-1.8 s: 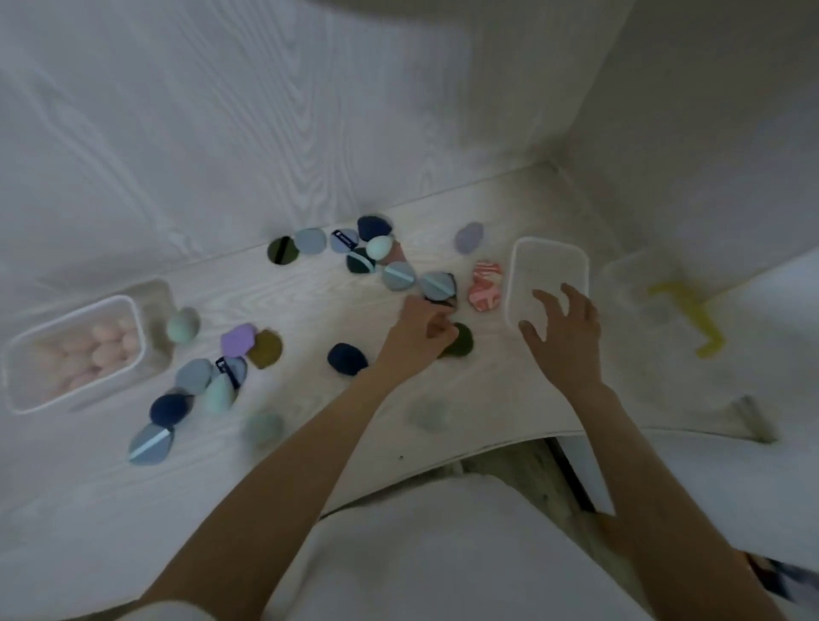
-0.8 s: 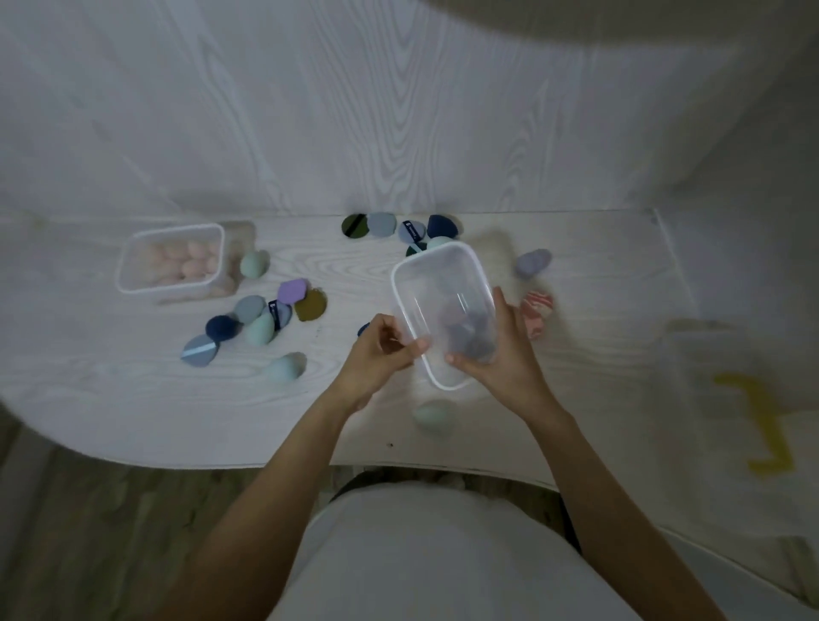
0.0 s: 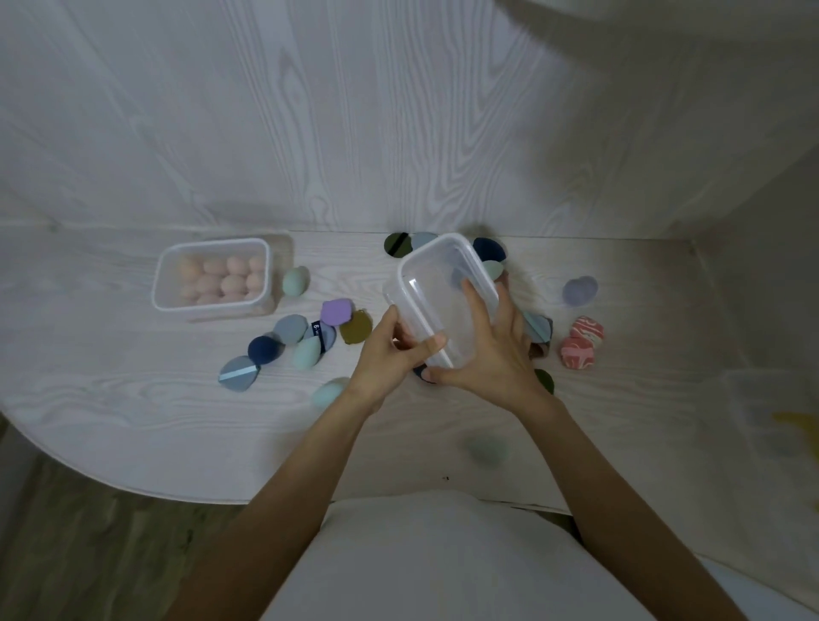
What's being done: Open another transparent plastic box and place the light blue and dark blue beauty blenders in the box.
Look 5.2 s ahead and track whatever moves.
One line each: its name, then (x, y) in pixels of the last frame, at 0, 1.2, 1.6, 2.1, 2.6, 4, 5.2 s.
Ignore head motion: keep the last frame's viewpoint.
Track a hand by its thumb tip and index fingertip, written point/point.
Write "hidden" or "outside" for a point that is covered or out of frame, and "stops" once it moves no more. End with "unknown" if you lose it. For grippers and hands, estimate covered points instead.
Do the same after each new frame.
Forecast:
transparent box with white-rimmed lid: (444, 301) (391, 247) (361, 277) (231, 387) (246, 377) (262, 354) (262, 354)
light blue beauty blender: (329, 394) (329, 394) (329, 394) (329, 394) (334, 384) (222, 449) hidden
light blue beauty blender: (306, 353) (306, 353) (306, 353) (306, 353) (306, 353) (312, 343) (247, 416)
left hand: (446, 336)/(424, 318) (341, 307)/(318, 286) (282, 324)/(284, 330) (144, 475)/(169, 476) (206, 448)/(201, 452) (226, 465)/(218, 445) (237, 446)/(237, 414)
right hand: (418, 372)/(469, 275) (450, 221)/(434, 227) (420, 217)/(405, 226) (267, 319)/(271, 321) (331, 390)/(322, 363) (316, 354)/(314, 335) (308, 280)/(295, 262)

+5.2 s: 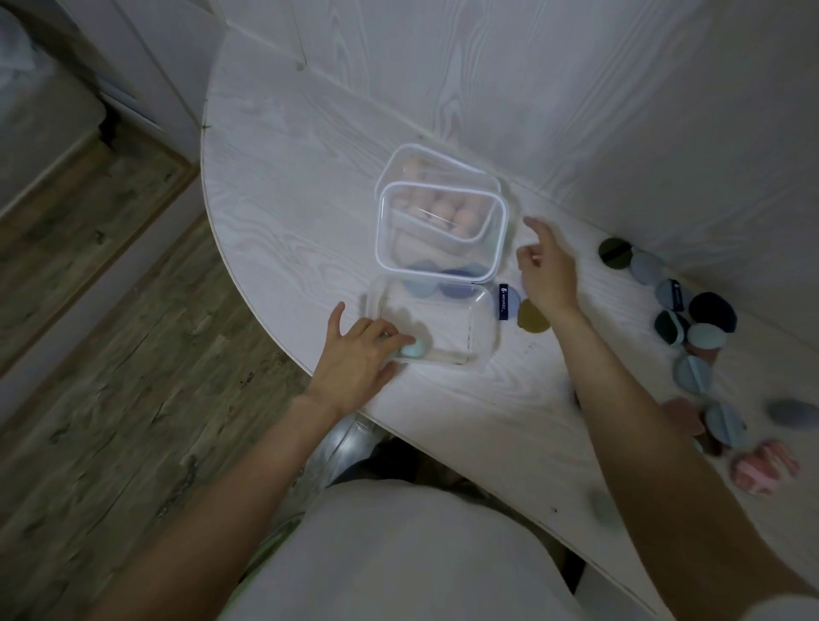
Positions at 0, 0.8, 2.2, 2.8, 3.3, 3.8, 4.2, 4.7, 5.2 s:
light blue beauty blender: (411, 347) (411, 345) (412, 346) (418, 348) (408, 340) (410, 340) (395, 342) hidden hidden
light blue beauty blender: hidden (454, 335) (431, 350) (437, 349) (429, 350) (428, 349) (426, 353) stops
left hand: (387, 368)/(403, 340) (411, 364)/(407, 339) (414, 362)/(411, 338) (420, 357)/(413, 342) (404, 350)/(397, 336) (408, 348)/(406, 330) (408, 338)/(398, 332) (405, 333)/(407, 327) (416, 327)/(417, 318)
right hand: (527, 249)/(522, 223) (470, 347)/(447, 323) (443, 353)/(434, 338) (448, 350)/(438, 338) (426, 355)/(422, 343) (427, 354)/(425, 338) (435, 351)/(423, 340) (433, 350)/(425, 339) (447, 334)/(436, 324)

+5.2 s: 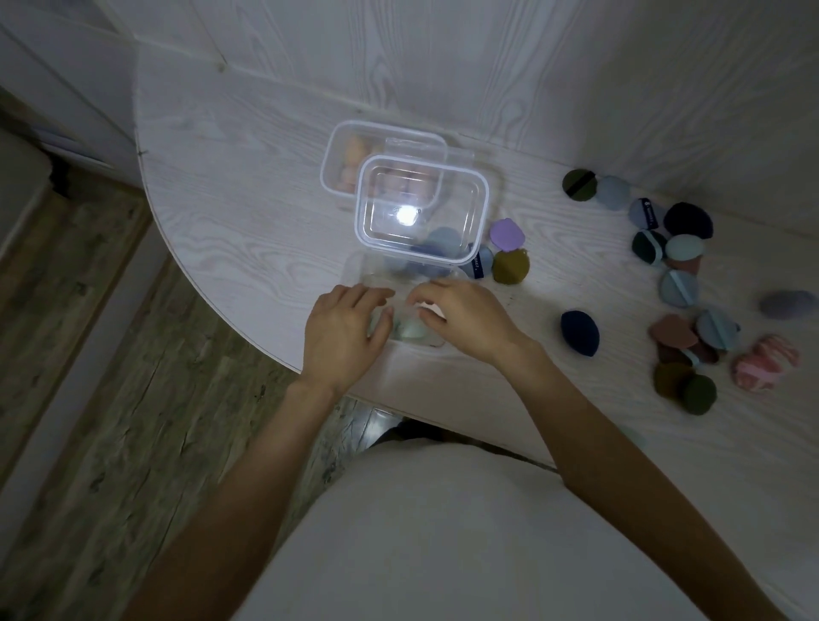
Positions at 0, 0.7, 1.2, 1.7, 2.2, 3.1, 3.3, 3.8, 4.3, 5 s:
light blue beauty blender: (630, 438) (651, 454) (599, 371) (469, 323) (437, 327) hidden hidden (439, 333) stops
light blue beauty blender: (685, 247) (685, 247) (675, 248) (587, 304) (512, 318) (445, 292) (430, 293) (433, 303) (448, 288) (448, 288)
dark blue beauty blender: (578, 332) (578, 332) (578, 332) (578, 332) (578, 332) (578, 332) (578, 332) (578, 332) (573, 324) (498, 295)
left hand: (387, 305)/(388, 296) (630, 461)/(652, 431) (579, 381)/(583, 351) (468, 336)/(456, 308) (436, 332)/(448, 307) (432, 360)/(435, 331) (434, 360)/(439, 333) (425, 356)/(410, 322) (437, 357)/(430, 331) (433, 356)/(433, 325)
right hand: (421, 305)/(409, 298) (663, 445)/(665, 423) (694, 269)/(711, 226) (597, 319)/(619, 290) (511, 330)/(526, 307) (455, 312)/(448, 281) (453, 299)/(428, 279) (448, 309)/(446, 297) (567, 327)/(571, 302) (494, 313)/(500, 276)

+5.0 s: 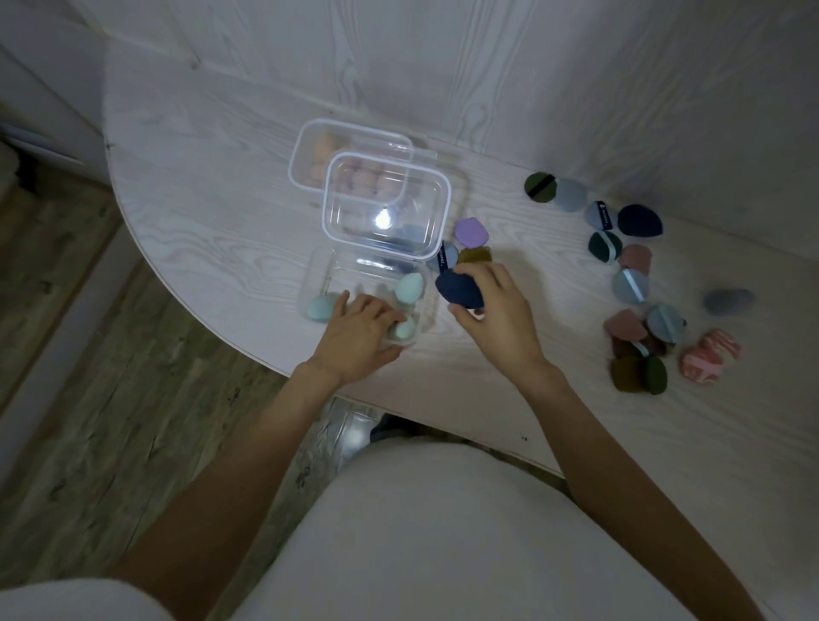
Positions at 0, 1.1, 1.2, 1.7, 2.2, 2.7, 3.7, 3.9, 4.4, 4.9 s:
transparent box with white-rimmed lid: (377, 264) (375, 267) (377, 266) (408, 274) (407, 276) (408, 273) (411, 277) (406, 278) (365, 287) (356, 284)
dark blue beauty blender: (458, 288) (382, 298) (389, 298) (433, 302) (432, 303) (432, 300) (408, 308) stops
dark blue beauty blender: (640, 220) (640, 220) (640, 220) (640, 220) (621, 218) (585, 238) (397, 305) (401, 311) (356, 321) (353, 319)
dark blue beauty blender: (398, 260) (398, 260) (398, 260) (398, 260) (398, 260) (398, 260) (398, 260) (398, 260) (398, 260) (439, 251)
left hand: (397, 348)/(398, 318) (380, 345)/(368, 291) (386, 343)/(374, 294) (447, 344)/(436, 310) (437, 347)/(437, 310) (438, 344)/(438, 307) (394, 350)/(376, 306) (411, 359)/(395, 290) (365, 367)/(345, 313) (351, 364)/(332, 309)
right hand: (453, 304)/(459, 268) (392, 304)/(377, 275) (409, 298)/(396, 277) (583, 339)/(576, 325) (625, 246)/(623, 217) (602, 248)/(595, 230) (398, 314)/(384, 295) (401, 305)/(392, 287) (428, 270)/(420, 251) (425, 263)/(433, 225)

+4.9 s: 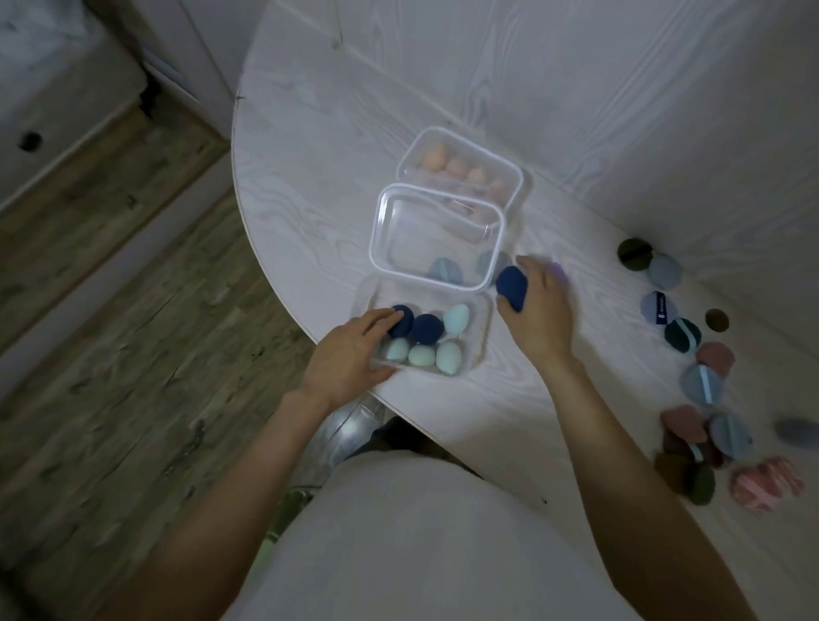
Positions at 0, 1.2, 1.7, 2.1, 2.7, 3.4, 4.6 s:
transparent box with white-rimmed lid: (429, 294) (474, 298) (473, 298) (464, 293) (516, 306) (591, 337) (601, 347)
dark blue beauty blender: (399, 320) hidden hidden (444, 311) stops
dark blue beauty blender: (512, 286) (419, 307) (424, 301) (587, 354) stops
left hand: (400, 369)/(399, 311) (419, 351)/(417, 320) (419, 361)/(417, 307) (486, 387)/(507, 334) (566, 408)/(592, 388) (632, 441)/(666, 420) (563, 422)/(589, 385)
right hand: (501, 295)/(521, 260) (427, 306)/(415, 292) (442, 308)/(434, 287) (588, 365)/(582, 345) (670, 466)/(689, 438) (795, 453)/(796, 413) (620, 360)/(624, 353)

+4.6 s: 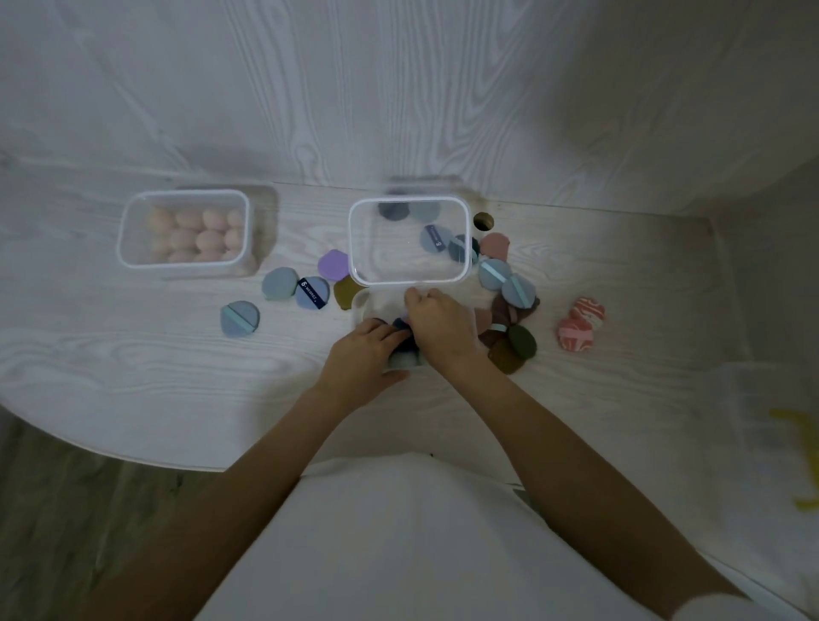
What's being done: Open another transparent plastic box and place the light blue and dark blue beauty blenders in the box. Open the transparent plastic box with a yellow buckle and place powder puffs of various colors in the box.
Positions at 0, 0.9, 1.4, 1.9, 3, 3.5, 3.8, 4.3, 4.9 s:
transparent box with white-rimmed lid: (409, 297) (420, 290) (414, 318) (418, 319) (193, 205) (193, 205) hidden hidden hidden
transparent box with yellow handle: (772, 455) (772, 455) (772, 455) (772, 455) (772, 455) (772, 455) (782, 459) (651, 428) (638, 424)
left hand: (402, 382)/(404, 338) (348, 229)/(361, 236) (393, 367)/(364, 292) (395, 355)/(366, 289) (218, 264)/(215, 233) (578, 340)/(581, 329) (663, 398)/(649, 386) (595, 394)/(571, 392) (590, 382)/(566, 391)
right hand: (410, 304)/(413, 295) (490, 208)/(470, 213) (422, 368)/(430, 310) (435, 340)/(447, 306) (291, 260)/(287, 233) (666, 416)/(682, 389) (715, 445)/(777, 411) (610, 460)/(648, 400) (619, 480)/(651, 406)

